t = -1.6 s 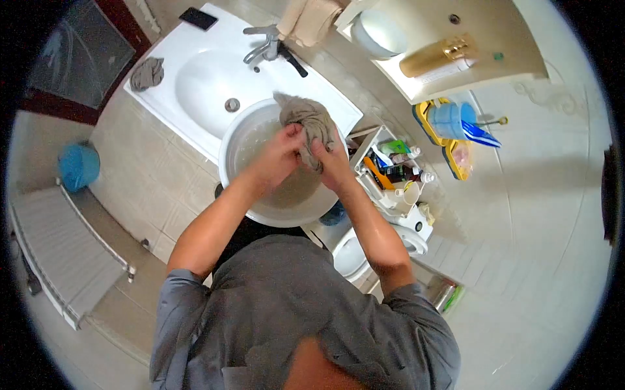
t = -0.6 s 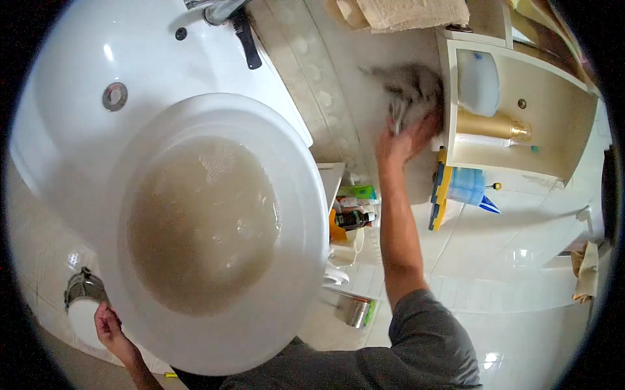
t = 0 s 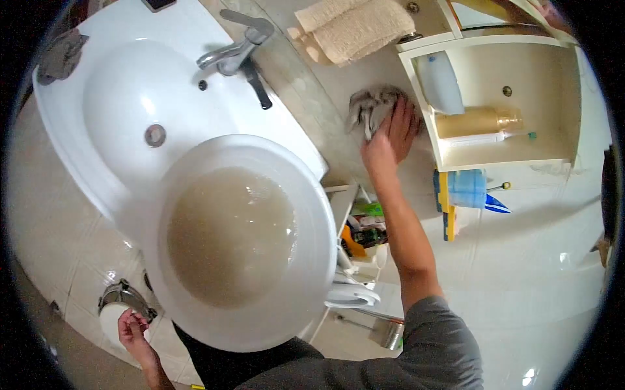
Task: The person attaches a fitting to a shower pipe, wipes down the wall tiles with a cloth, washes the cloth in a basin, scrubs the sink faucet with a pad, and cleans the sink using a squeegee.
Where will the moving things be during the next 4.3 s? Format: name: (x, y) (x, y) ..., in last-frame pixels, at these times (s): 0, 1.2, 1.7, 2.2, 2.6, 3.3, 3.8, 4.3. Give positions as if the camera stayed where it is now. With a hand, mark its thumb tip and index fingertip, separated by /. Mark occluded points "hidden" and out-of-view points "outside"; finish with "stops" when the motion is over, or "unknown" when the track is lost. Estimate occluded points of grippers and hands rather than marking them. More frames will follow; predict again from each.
light grey cleaning cloth: (377, 109) (270, 7) (251, 85) (254, 124) (282, 87) (291, 113) (272, 107) (259, 92)
black comb: (257, 85) (257, 85) (257, 85) (237, 95) (149, 142) stops
left hand: (129, 317)/(132, 311) (150, 322)/(152, 319) (114, 294)/(118, 293) (94, 179)/(99, 171) (106, 147)/(109, 135) (107, 149)/(107, 135) stops
right hand: (366, 129)/(389, 96) (286, 34)/(284, 10) (262, 113)/(263, 93) (272, 145)/(260, 122) (288, 111)/(284, 95) (289, 128)/(288, 110) (275, 125)/(267, 106) (272, 119)/(265, 95)

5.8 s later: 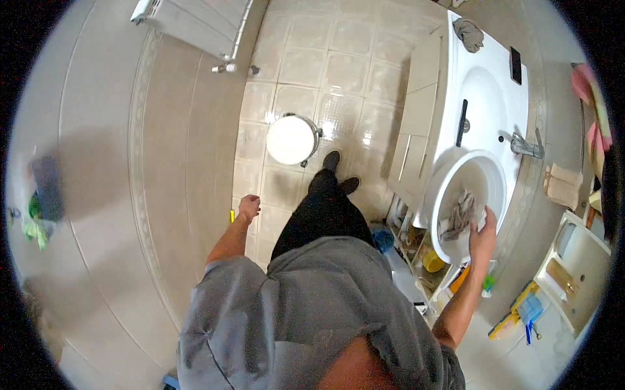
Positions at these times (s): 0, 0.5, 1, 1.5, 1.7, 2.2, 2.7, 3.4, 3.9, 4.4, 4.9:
steel wool scouring pad: (254, 70) (254, 70) (254, 70) (254, 70) (254, 70) (254, 70) (307, 30) (518, 157) (528, 150) (506, 129) (519, 149)
left hand: (258, 199)/(259, 197) (235, 194)/(236, 190) (199, 186)/(199, 182) (216, 120)/(214, 118) (253, 82)/(252, 81) (262, 72)/(259, 75) (305, 40)/(308, 38) (377, 35)/(378, 38) (504, 85)/(501, 88) (546, 132)/(540, 133) (523, 111)/(519, 109)
right hand: (474, 223)/(485, 209) (376, 171)/(385, 152) (279, 116)/(285, 105) (297, 57)/(301, 54) (324, 45)/(327, 43) (317, 66)/(318, 65) (308, 47)/(318, 48) (497, 151)/(505, 159) (520, 148)/(517, 150) (501, 130)/(501, 134) (507, 150)/(510, 156)

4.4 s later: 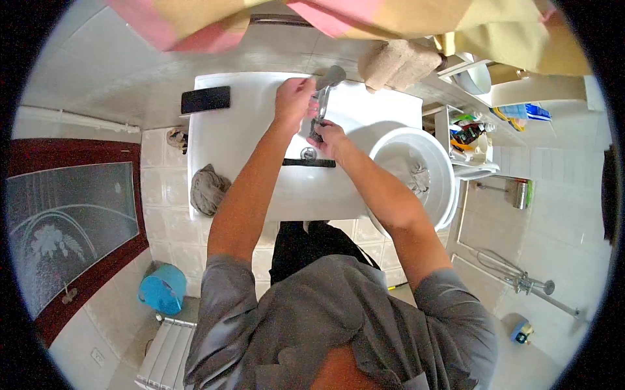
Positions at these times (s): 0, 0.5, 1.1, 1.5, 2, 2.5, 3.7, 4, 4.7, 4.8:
steel wool scouring pad: (317, 130) (340, 112) (356, 89) (349, 88) (336, 85) (344, 86) (345, 84) (360, 87) (355, 87) (338, 83)
left hand: (316, 83)/(316, 86) (289, 113)/(285, 113) (288, 190)/(283, 187) stops
right hand: (314, 125)/(315, 119) (339, 121)/(343, 110) (365, 89)/(357, 81) (360, 86)/(348, 79) (347, 83)/(333, 79) (354, 87)/(344, 79) (348, 88)/(338, 79) (367, 92)/(353, 84) (362, 91)/(350, 84) (347, 87)/(335, 80)

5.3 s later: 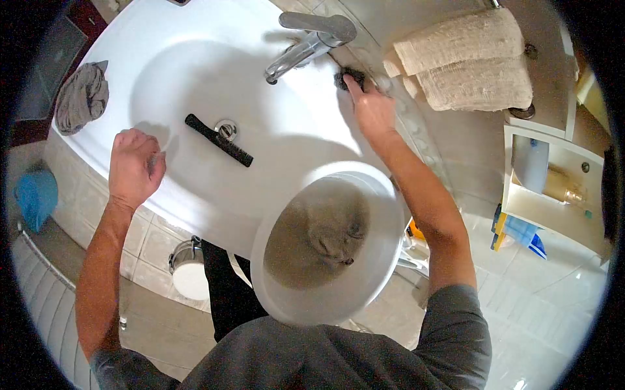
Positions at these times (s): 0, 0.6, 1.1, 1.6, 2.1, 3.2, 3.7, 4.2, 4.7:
steel wool scouring pad: (350, 80) (343, 73) (330, 57) (339, 70) (364, 101) (331, 52) (334, 49) (334, 64) (333, 77)
right hand: (355, 94)/(346, 76) (347, 87)/(336, 65) (338, 71)/(328, 55) (346, 87)/(339, 71) (363, 103)/(356, 88) (325, 64)/(322, 54) (337, 62)/(337, 52) (324, 59)/(327, 49) (340, 82)/(343, 69)

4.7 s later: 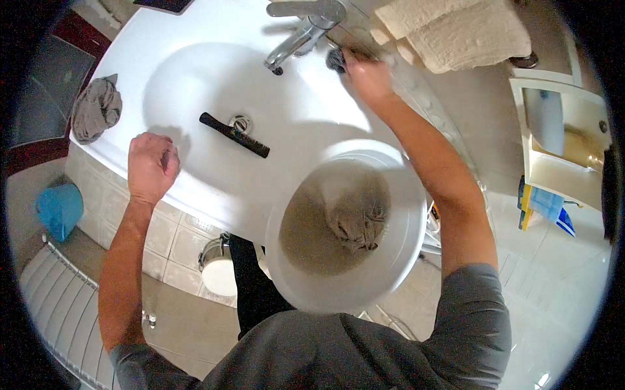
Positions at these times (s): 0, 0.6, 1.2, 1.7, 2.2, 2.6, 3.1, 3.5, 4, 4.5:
steel wool scouring pad: (338, 60) (323, 58) (329, 67) (296, 93) (318, 60) (315, 63) (319, 61) (262, 103) (247, 122) (247, 122)
left hand: (171, 152)/(169, 147) (174, 154)/(167, 152) (103, 103)/(109, 93) (139, 44)/(138, 40) (142, 30)/(133, 38) (141, 30)/(132, 39) (143, 29)/(133, 39) (140, 33)/(131, 40) (114, 46)/(119, 39) (20, 159)/(33, 168)
right hand: (345, 65)/(346, 51) (314, 55)/(329, 58) (319, 61)/(337, 63) (296, 81)/(303, 95) (316, 61)/(324, 66) (314, 63)/(320, 68) (315, 60)/(320, 67) (267, 98)/(275, 108) (175, 153)/(176, 154) (84, 323)/(67, 257)

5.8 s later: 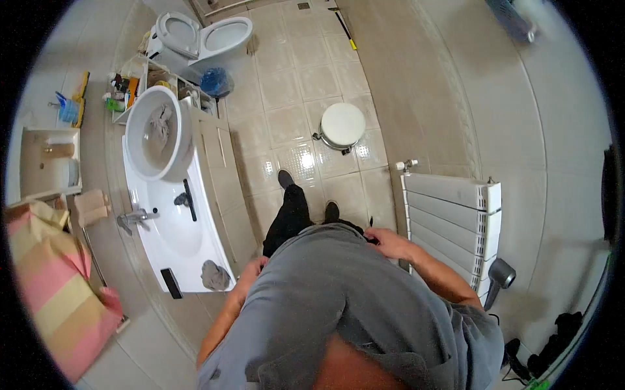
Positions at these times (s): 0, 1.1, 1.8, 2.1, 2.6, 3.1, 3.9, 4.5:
black and yellow squeegee: (345, 28) (345, 28) (345, 28) (345, 28) (345, 28) (341, 26) outside (280, 2)
left hand: (271, 266)/(272, 264) (233, 52)/(237, 45) outside outside (259, 17)/(257, 21) (266, 77)/(265, 83) (263, 21)/(259, 26) (259, 74)/(268, 78)
right hand: (365, 244)/(364, 240) (313, 20)/(319, 30) outside outside (342, 19)/(345, 22) (344, 42)/(346, 41) outside outside

